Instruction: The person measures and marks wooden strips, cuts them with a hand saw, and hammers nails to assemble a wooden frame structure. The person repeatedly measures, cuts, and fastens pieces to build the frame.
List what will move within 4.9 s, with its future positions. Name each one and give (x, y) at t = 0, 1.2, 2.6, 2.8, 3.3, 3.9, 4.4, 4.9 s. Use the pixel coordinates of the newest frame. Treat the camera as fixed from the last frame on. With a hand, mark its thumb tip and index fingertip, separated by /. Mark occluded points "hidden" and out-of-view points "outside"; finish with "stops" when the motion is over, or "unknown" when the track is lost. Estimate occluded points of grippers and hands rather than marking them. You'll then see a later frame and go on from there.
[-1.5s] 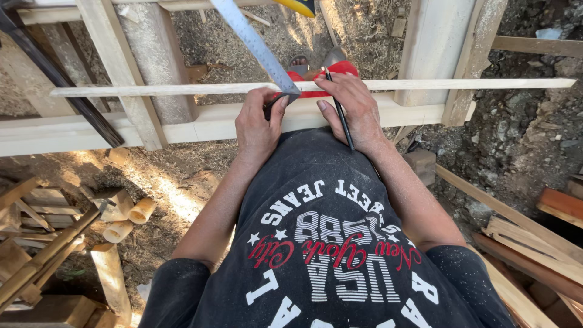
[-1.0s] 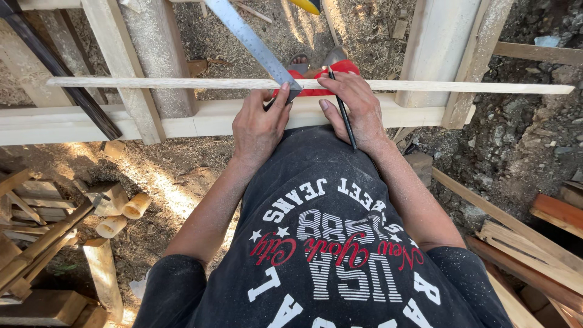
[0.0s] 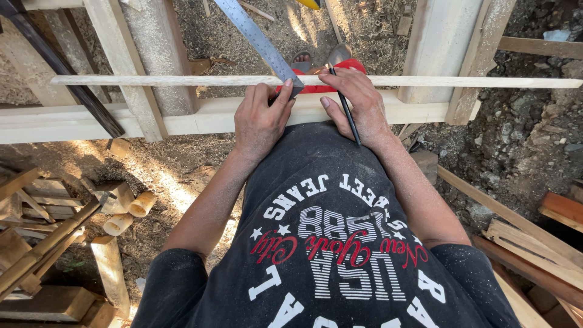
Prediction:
thin pale wooden strip: (315, 80) (316, 78) (310, 77) (310, 78) (309, 74) (290, 70) (224, 112) (221, 126)
steel try square: (261, 46) (260, 45) (263, 47) (261, 46) (260, 46) (247, 32) (25, 80) (0, 78)
black pencil: (345, 105) (352, 109) (360, 115) (336, 106) (334, 101) (345, 90) (378, 86) (367, 100)
left hand: (291, 102)/(291, 78) (292, 102)/(290, 78) (292, 101)/(289, 77) (292, 100)/(288, 76) (291, 97)/(287, 72) (280, 89)/(281, 67) (71, 114)/(51, 111) (44, 112)/(20, 110)
right hand: (324, 100)/(324, 76) (327, 94)/(321, 74) (333, 89)/(321, 76) (316, 99)/(320, 86) (317, 91)/(319, 83) (323, 89)/(325, 83) (334, 90)/(338, 74) (324, 102)/(327, 81)

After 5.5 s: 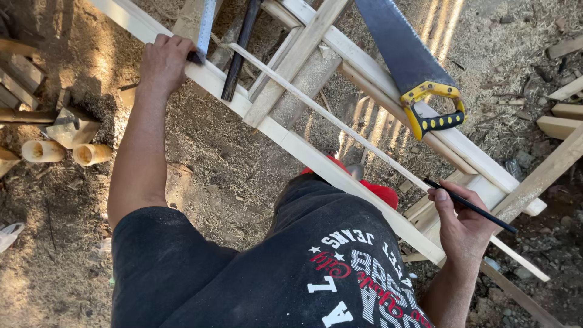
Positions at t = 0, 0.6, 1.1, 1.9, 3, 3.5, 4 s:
thin pale wooden strip: (378, 153) (408, 137) (453, 182) (450, 168) (577, 265) outside outside
steel try square: (206, 26) outside stops
black pencil: (470, 205) outside hidden hidden hidden hidden hidden
yellow-handled hand saw: (405, 59) (405, 59) (405, 59) (434, 36) (520, 282) (499, 235) (494, 215)
left hand: (187, 66)/(191, 50) (264, 52)/(269, 28) (384, 143)/(384, 128) (398, 136)/(389, 121) (540, 212)/(536, 189) (559, 213)/(578, 183) (540, 177)/(553, 177)
right hand: (439, 192)/(445, 184) (550, 277)/(574, 264) outside (433, 122)/(459, 111) outside (470, 297)/(467, 289) (476, 280)/(473, 271)

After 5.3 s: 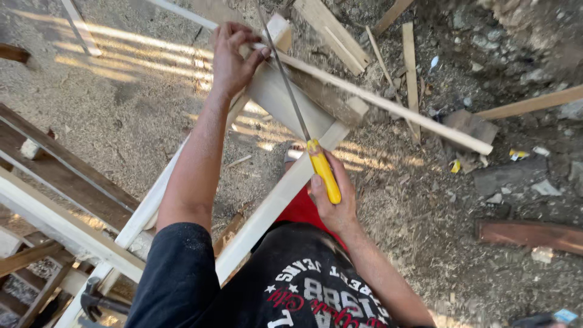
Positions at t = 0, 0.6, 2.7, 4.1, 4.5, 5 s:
thin pale wooden strip: (296, 63) (288, 45) (287, 48) (296, 71) (274, 64) (258, 60)
yellow-handled hand saw: (293, 100) (294, 109) (280, 96) (263, 47) (266, 87) (280, 116)
left hand: (269, 50)/(259, 40) (264, 36)/(253, 29) (269, 40)/(261, 34) (264, 53)/(256, 45) (257, 59)/(252, 52) (252, 63)/(245, 55)
right hand: (315, 172)/(320, 146) (329, 185)/(333, 159) (312, 174)/(315, 160) (275, 98)/(276, 90) (289, 148)/(295, 128) (307, 194)/(309, 170)

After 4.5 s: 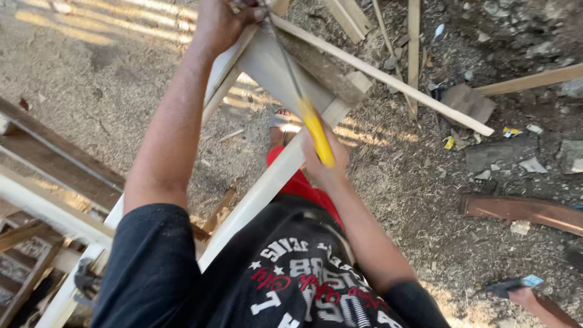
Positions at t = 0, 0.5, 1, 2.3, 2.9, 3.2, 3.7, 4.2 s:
thin pale wooden strip: (282, 24) (262, 18) outside outside outside outside (251, 240) (196, 192)
yellow-handled hand saw: (289, 66) (305, 103) (300, 59) outside stops
dark claw hammer: (88, 281) (88, 281) (88, 281) (88, 281) (88, 281) (151, 320) (259, 241) (279, 240)
left hand: (262, 16)/(256, 7) (258, 23)/(250, 12) (249, 22)/(236, 2) (244, 308)/(239, 300) outside outside (268, 264)/(267, 256) (278, 236)/(280, 227)
right hand: (304, 133)/(311, 110) (323, 184)/(326, 159) (315, 121)/(312, 103) outside (174, 325)/(163, 321) (173, 279)/(178, 272) (250, 244)/(253, 229) (281, 221)/(282, 214)

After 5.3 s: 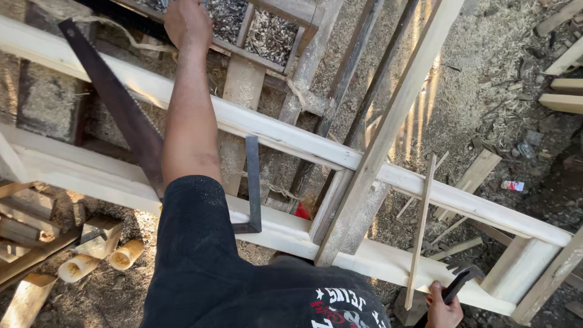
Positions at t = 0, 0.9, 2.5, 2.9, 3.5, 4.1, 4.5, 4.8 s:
dark claw hammer: (451, 292) (447, 289) (402, 246) (401, 248) (403, 252) (418, 255) (453, 313) (454, 326)
small bunch of nails: hidden hidden (382, 242) (381, 244) (383, 245) (397, 250) (425, 317) outside
left hand: (198, 3)/(194, 1) (204, 8)/(206, 10) unknown
right hand: (435, 278)/(435, 285) (438, 273)/(436, 277) (381, 254)/(384, 248) (380, 254)/(384, 251) (383, 253)/(386, 250) (399, 255)/(400, 250) outside/(437, 325) outside

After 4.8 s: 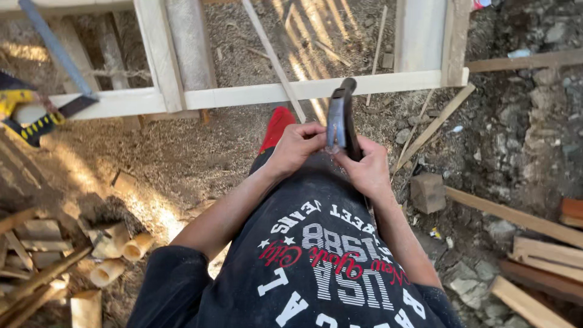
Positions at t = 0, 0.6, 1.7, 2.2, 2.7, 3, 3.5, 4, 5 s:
thin pale wooden strip: (271, 55) (271, 55) (254, 72) (318, 136) (317, 137) (317, 137) (298, 137) (294, 140) (297, 131)
dark claw hammer: (346, 128) (353, 121) (307, 73) (342, 108) (341, 109) (336, 109) (450, 76) (410, 138) (433, 131)
small bunch of nails: (330, 148) (326, 126) hidden (303, 126) (301, 126) (297, 127) hidden hidden hidden
left hand: (329, 137)/(333, 139) (313, 121)/(324, 122) (250, 91)/(246, 86) (303, 126)/(296, 124) (302, 129)/(294, 126) (298, 129)/(290, 127) (292, 128)/(284, 128) (289, 131)/(280, 130) (292, 126)/(284, 125)
right hand: (335, 152)/(339, 150) (332, 132)/(334, 132) (291, 90)/(293, 86) (336, 129)/(338, 125) (333, 129)/(337, 126) (332, 130)/(337, 127) (426, 79)/(430, 71) (407, 143)/(414, 150) (418, 141)/(425, 146)

